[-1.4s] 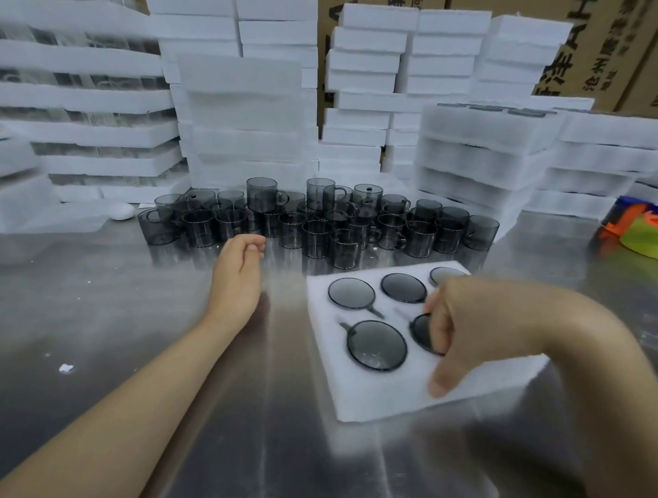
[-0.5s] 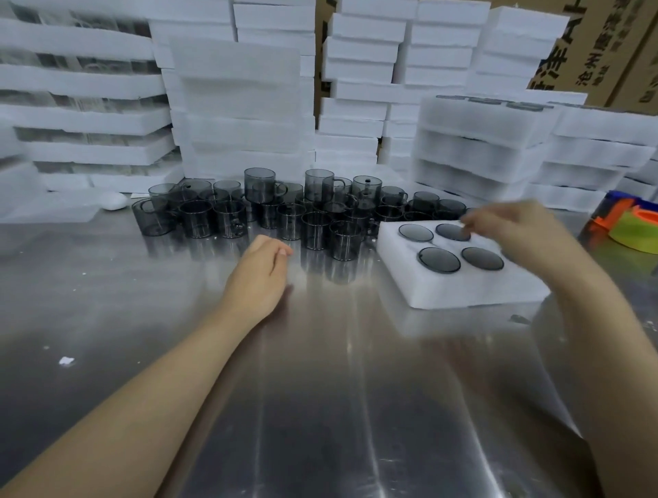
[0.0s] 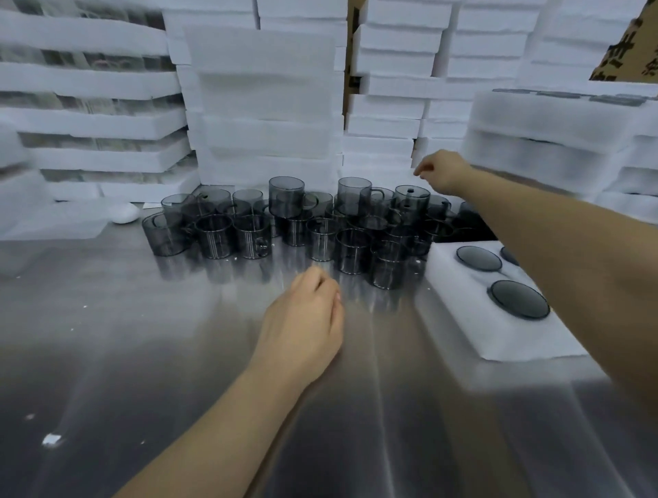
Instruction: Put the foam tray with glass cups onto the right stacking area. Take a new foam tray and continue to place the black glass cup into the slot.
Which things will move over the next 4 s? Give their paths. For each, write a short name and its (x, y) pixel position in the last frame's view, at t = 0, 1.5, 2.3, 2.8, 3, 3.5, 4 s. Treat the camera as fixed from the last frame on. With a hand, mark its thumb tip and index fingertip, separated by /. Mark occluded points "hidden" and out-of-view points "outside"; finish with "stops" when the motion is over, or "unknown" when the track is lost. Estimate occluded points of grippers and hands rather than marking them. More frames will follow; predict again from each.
white six-slot foam tray: (386, 180) (383, 177) (425, 34) (305, 395) (303, 399) (306, 351) (289, 354)
left hand: (335, 287)/(337, 295) (341, 292)/(344, 303) (335, 289)/(337, 299) (151, 270)/(173, 258) (154, 279)/(170, 275) (197, 303)/(226, 292) (182, 302)/(203, 277)
right hand: (426, 171)/(415, 174) (396, 200)/(393, 199) (453, 94)/(425, 86) (353, 375)/(312, 333) (310, 401)/(280, 374) (434, 261)/(410, 251) (396, 275)/(392, 255)

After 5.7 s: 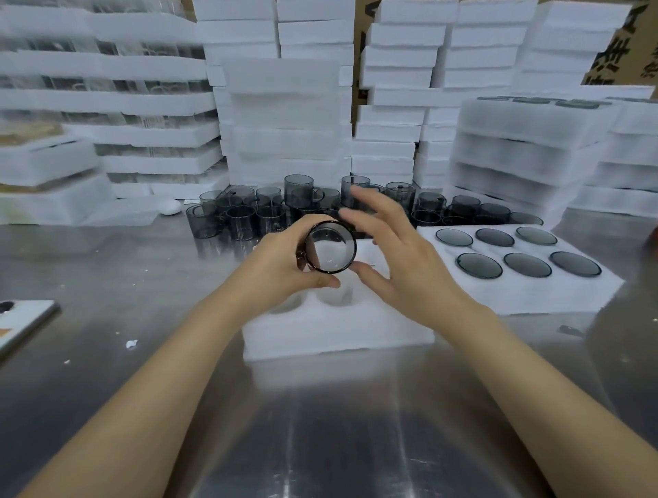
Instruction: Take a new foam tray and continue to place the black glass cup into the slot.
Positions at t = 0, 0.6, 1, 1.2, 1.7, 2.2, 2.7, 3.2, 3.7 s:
white foam tray filled with six cups: (518, 268) (518, 268) (518, 268) (518, 268) (518, 268) (518, 268) (518, 268) (518, 268) (505, 270)
black glass cup: (329, 246) (345, 256) (349, 256) (349, 255) (366, 221) (374, 238) (373, 246) (372, 249) (377, 249)
left hand: (344, 282)/(342, 221) (351, 289)/(341, 228) (346, 282)/(342, 212) (344, 280)/(345, 229) (331, 246)/(311, 266) (303, 238)/(319, 235) (309, 237)/(318, 239) (310, 237)/(319, 238) (304, 238)/(319, 237)
right hand: (352, 259)/(341, 208) (344, 283)/(335, 223) (357, 274)/(337, 229) (362, 270)/(346, 214) (348, 242)/(373, 192) (390, 247)/(378, 247) (379, 256)/(357, 228) (360, 262)/(353, 242) (519, 266)/(481, 271)

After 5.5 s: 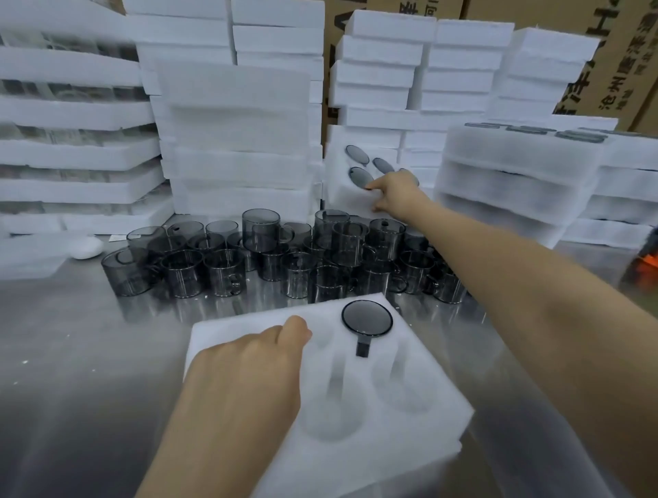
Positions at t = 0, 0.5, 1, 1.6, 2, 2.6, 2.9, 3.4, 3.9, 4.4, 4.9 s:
white foam tray filled with six cups: (365, 180) (364, 203) (377, 218) stops
white six-slot foam tray: (329, 390) (329, 390) (329, 390) (329, 390) (351, 398) (391, 482) stops
black glass cup: (385, 238) (385, 238) (385, 238) (385, 238) (385, 238) (417, 224) (404, 272) (347, 344) (345, 333) (329, 325) (400, 281)
left hand: (264, 403)/(283, 364) (271, 398)/(281, 369) (270, 366)/(276, 365) (192, 301)/(218, 289) (238, 343)/(247, 293) (244, 341)/(262, 298) (294, 323)/(294, 287) (343, 381)/(328, 261) (353, 387)/(341, 291) (343, 374)/(352, 302) (284, 317)/(307, 300)
right hand: (374, 207)/(364, 185) (394, 207)/(375, 194) (387, 204)/(379, 202) (441, 291)/(420, 271) (405, 262)/(405, 225) (417, 248)/(421, 241) (406, 309)/(412, 306) (344, 372)/(366, 282) (350, 372)/(346, 294) (348, 366)/(353, 285) (390, 303)/(424, 308)

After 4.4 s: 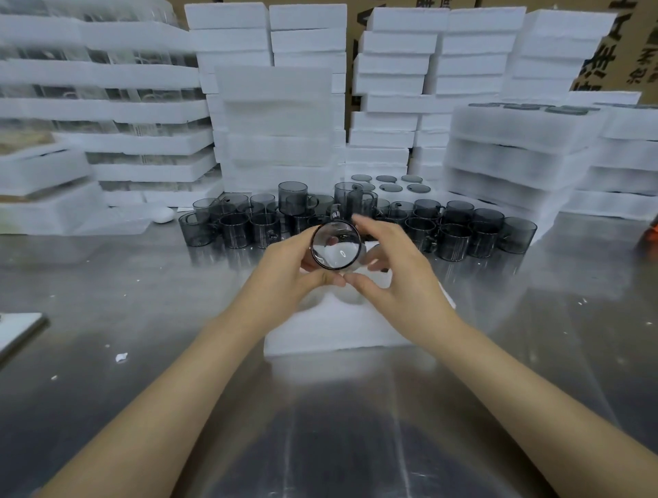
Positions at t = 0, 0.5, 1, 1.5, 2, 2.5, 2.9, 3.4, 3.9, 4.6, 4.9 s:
black glass cup: (336, 243) (384, 214) (409, 232) (373, 244) (355, 253) (354, 259) (362, 261) stops
black glass cup: (453, 242) (453, 242) (453, 242) (453, 242) (453, 242) (453, 242) (453, 242) (453, 244) (458, 245) (374, 237) (379, 238)
left hand: (346, 280)/(352, 228) (307, 244)/(324, 235) (285, 259)/(294, 235) (292, 260)/(311, 243) (291, 260)/(313, 247) (291, 260)/(313, 249) (284, 260)/(312, 249) (358, 279)/(372, 242) (355, 283)/(363, 252) (386, 264)/(375, 233) (392, 263)/(387, 226)
right hand: (349, 275)/(351, 214) (377, 229)/(400, 231) (402, 226)/(417, 203) (406, 256)/(384, 272) (366, 259)/(349, 241) (360, 276)/(340, 268) (476, 242)/(472, 223) (447, 255)/(458, 241) (455, 249)/(459, 244) (374, 259)/(384, 196) (366, 263)/(371, 214)

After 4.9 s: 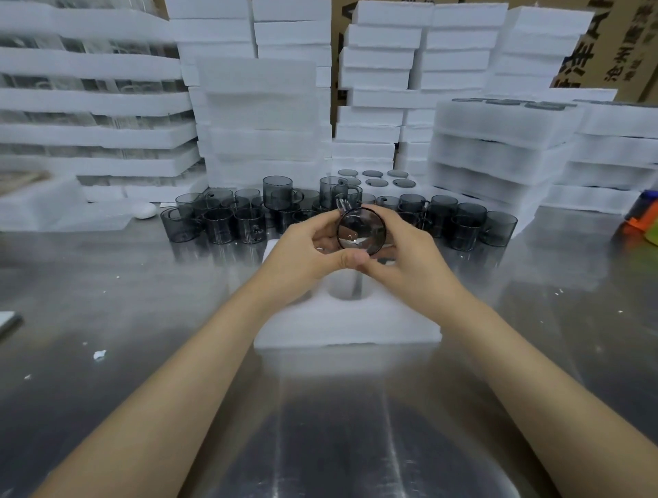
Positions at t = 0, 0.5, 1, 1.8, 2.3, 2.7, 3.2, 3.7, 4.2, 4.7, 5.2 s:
white six-slot foam tray: (347, 293) (347, 293) (347, 293) (347, 293) (347, 293) (347, 293) (347, 293) (368, 289) (375, 284) stops
black glass cup: (361, 231) (355, 243) (343, 248) (337, 219) (297, 240) (297, 242) (298, 251) (321, 247) stops
black glass cup: (464, 234) (464, 234) (464, 234) (464, 234) (464, 234) (464, 234) (463, 234) (463, 234) (422, 199) (354, 237) (342, 245)
left hand: (373, 255)/(369, 219) (366, 271)/(344, 195) (334, 237)/(346, 237) (334, 221)/(337, 230) (302, 229)/(305, 243) (309, 244)/(305, 242) (302, 270)/(310, 255) (308, 271)/(317, 227) (312, 261)/(310, 225) (336, 262)/(334, 211) (309, 255)/(332, 217)
right hand: (349, 257)/(353, 208) (343, 270)/(344, 219) (342, 276)/(350, 222) (379, 236)/(362, 218) (380, 246)/(357, 246) (377, 248)/(355, 250) (447, 240)/(426, 222) (455, 246)/(466, 230) (415, 212)/(435, 208) (342, 265)/(358, 208) (340, 271)/(343, 216)

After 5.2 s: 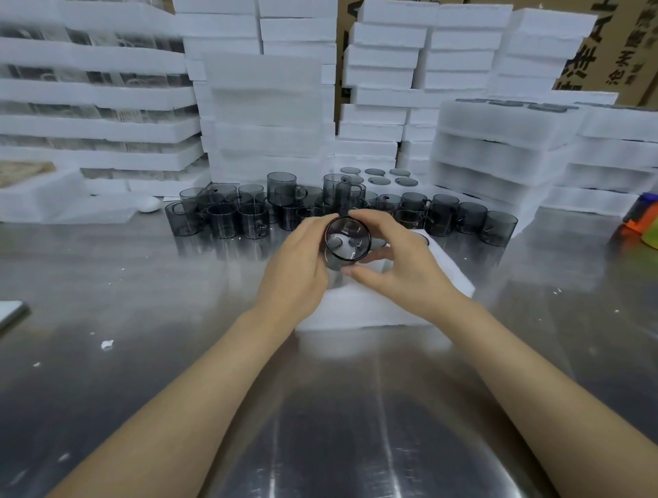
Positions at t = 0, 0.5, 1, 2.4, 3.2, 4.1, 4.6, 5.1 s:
black glass cup: (347, 240) (335, 261) (334, 263) (332, 272) stops
black glass cup: (498, 228) (498, 228) (498, 228) (498, 228) (509, 207) (401, 216) (402, 218) (420, 218)
left hand: (314, 250)/(337, 213) (311, 228)/(328, 228) (307, 240)/(329, 243) (354, 262)/(348, 249) (332, 232)/(335, 261) (353, 253)/(337, 288) (356, 253)/(336, 288) (356, 256)/(337, 283)
right hand: (345, 266)/(348, 212) (331, 276)/(327, 236) (336, 267)/(328, 239) (507, 248)/(528, 222) (496, 212)/(504, 213) (368, 237)/(404, 191) (371, 239)/(405, 191) (396, 216)/(413, 205)

